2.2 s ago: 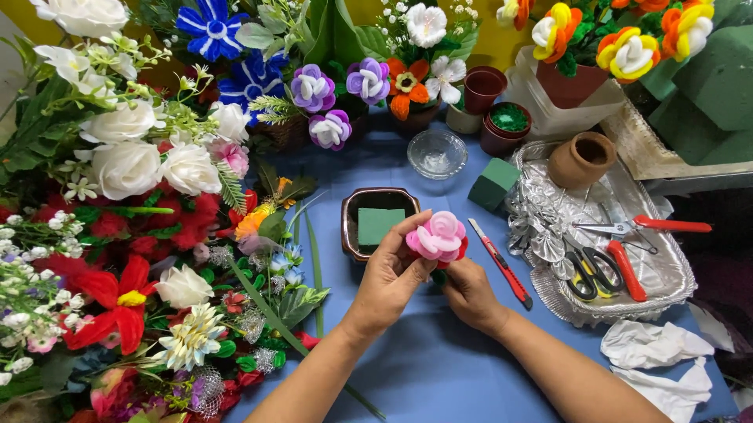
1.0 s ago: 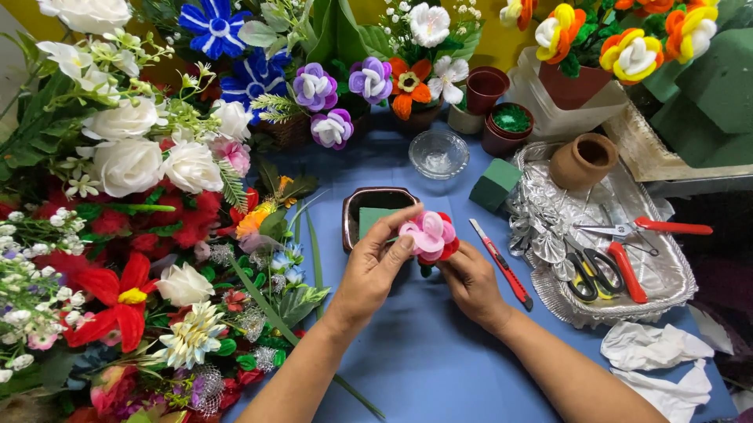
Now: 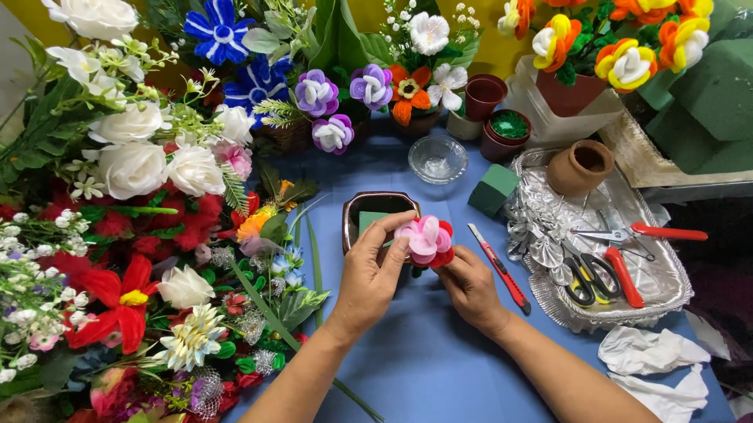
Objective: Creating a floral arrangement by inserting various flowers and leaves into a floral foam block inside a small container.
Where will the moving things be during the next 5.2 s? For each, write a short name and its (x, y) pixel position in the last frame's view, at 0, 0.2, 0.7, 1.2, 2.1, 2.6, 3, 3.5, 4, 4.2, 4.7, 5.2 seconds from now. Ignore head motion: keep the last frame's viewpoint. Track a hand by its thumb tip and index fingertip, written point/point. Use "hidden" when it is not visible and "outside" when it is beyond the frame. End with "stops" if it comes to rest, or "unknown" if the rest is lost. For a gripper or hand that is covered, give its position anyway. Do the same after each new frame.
pink and red pipe-cleaner flower: (426, 243) (429, 246) (434, 240) (438, 236) (433, 233) (439, 238) (452, 210) (477, 210) (470, 185) (447, 187) (442, 190) (435, 194)
left hand: (405, 238)/(413, 214) (408, 240)/(418, 217) (411, 240)/(419, 224) (415, 240)/(422, 225) (422, 246)/(413, 205) (424, 246)/(422, 214) (371, 217)/(364, 194) (362, 230)/(355, 204) (372, 233)/(362, 206) (371, 232)/(365, 210) (369, 233)/(367, 213) (371, 233)/(358, 206)
right hand: (436, 265)/(431, 267) (433, 266)/(428, 265) (433, 270)/(426, 263) (438, 271)/(426, 261) (431, 272)/(423, 266) (434, 275)/(424, 268) (443, 255)/(431, 253) (444, 249)/(436, 244) (451, 247)/(442, 241) (448, 248)/(441, 243) (453, 247)/(454, 227) (443, 258)/(442, 242)

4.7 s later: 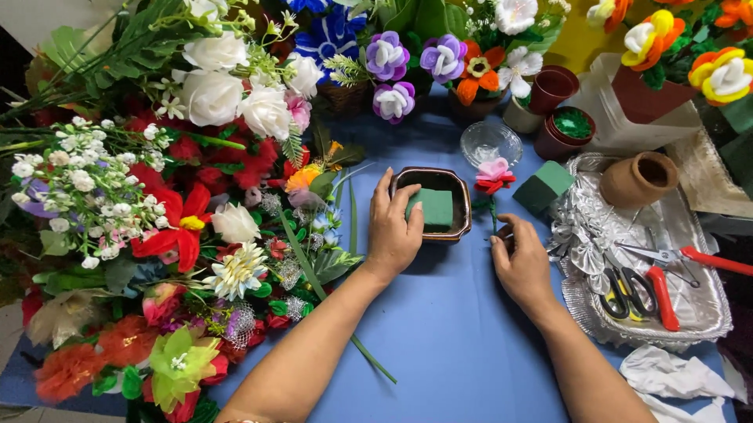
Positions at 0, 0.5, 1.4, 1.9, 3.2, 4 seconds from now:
right hand: (495, 237)/(500, 217) (486, 245)/(488, 229) outside outside outside outside

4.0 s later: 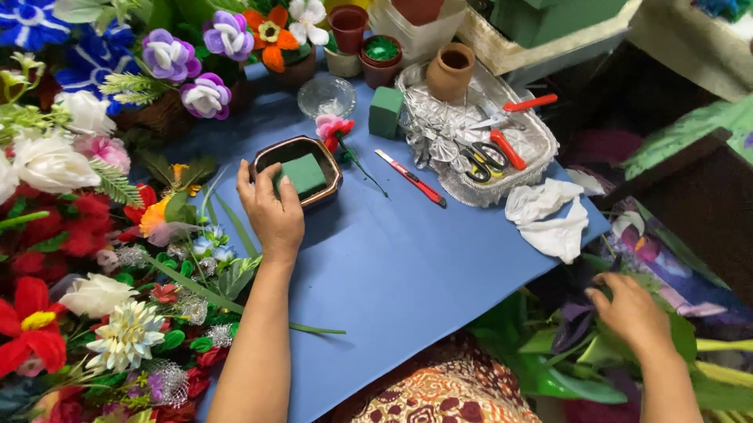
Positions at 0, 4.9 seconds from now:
left hand: (284, 182)/(279, 168) (344, 182)/(332, 152)

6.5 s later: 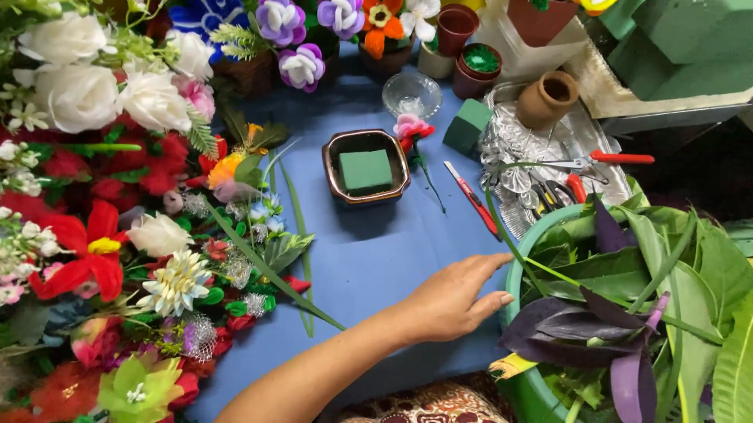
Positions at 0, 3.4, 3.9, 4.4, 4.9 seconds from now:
long light-green ribbed leaf: hidden (693, 191) (631, 221) (632, 184) (529, 180)
dark green glossy leaf: hidden (608, 285) (591, 288) (478, 247) (376, 160)
left hand: (507, 294)/(511, 255) (569, 279)/(551, 267) (556, 269)/(545, 273) (433, 220)/(425, 227) (319, 166)/(336, 144)

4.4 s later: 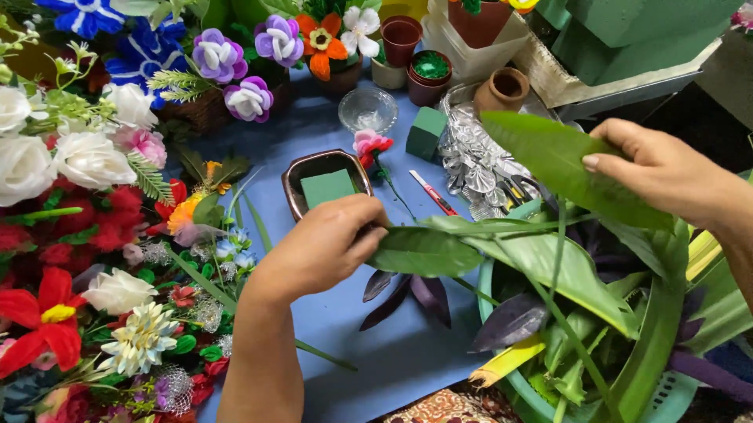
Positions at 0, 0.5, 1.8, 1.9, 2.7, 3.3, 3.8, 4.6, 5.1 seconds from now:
long light-green ribbed leaf: (571, 167) (463, 179) (234, 159) (221, 170) (251, 201) (285, 236) stops
dark green glossy leaf: (424, 251) (306, 183) (202, 167) (186, 161) (240, 185) (240, 185) (240, 185) (240, 185) hidden
broad oval green leaf: hidden (629, 251) (629, 251) (629, 251) (629, 251) (625, 217) (662, 142) (403, 144) (232, 152)
left hand: (379, 231)/(372, 239) (250, 196)/(265, 173) (210, 185)/(203, 160) (200, 191)/(185, 168) (300, 190)/(276, 164) (473, 293)/(491, 267) (492, 274)/(492, 227) (404, 198)/(404, 170) (235, 184)/(196, 152)
right hand: (585, 161)/(580, 166) (489, 158)/(482, 162) (521, 227)/(522, 222) (519, 237)/(527, 228) (671, 191)/(666, 181) (632, 231)/(646, 169) (694, 154)/(690, 144) (585, 208)/(563, 178) (696, 160)/(677, 153)

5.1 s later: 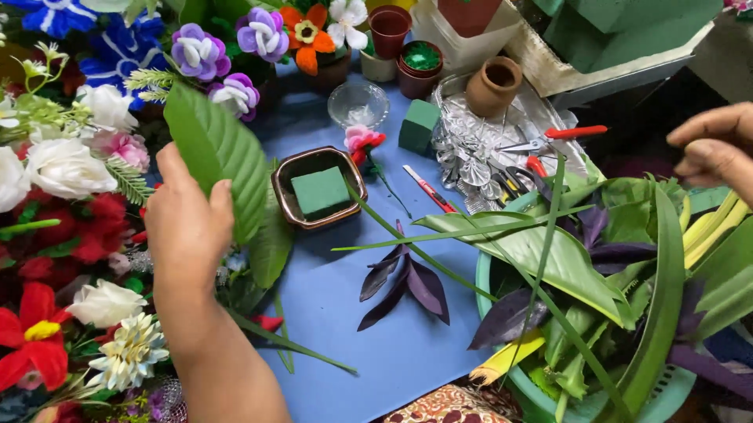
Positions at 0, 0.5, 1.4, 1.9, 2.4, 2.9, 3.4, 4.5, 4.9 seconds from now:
broad oval green leaf: (218, 153) (251, 197) stops
large smooth pointed green leaf: (549, 258) (549, 258) (565, 240) (593, 234) (625, 227) (590, 309) (607, 290) (625, 268) (625, 268)
left hand: (223, 185)/(180, 153) (343, 204)/(331, 151) (500, 310)/(487, 302) (505, 313)/(489, 300) (500, 321)/(488, 302) (514, 342)/(510, 303) (494, 302)/(512, 275) (493, 319)/(488, 295) (493, 318)/(487, 295)
right hand: (692, 147)/(673, 140) (640, 232)/(628, 206) (647, 247)/(627, 227) unknown

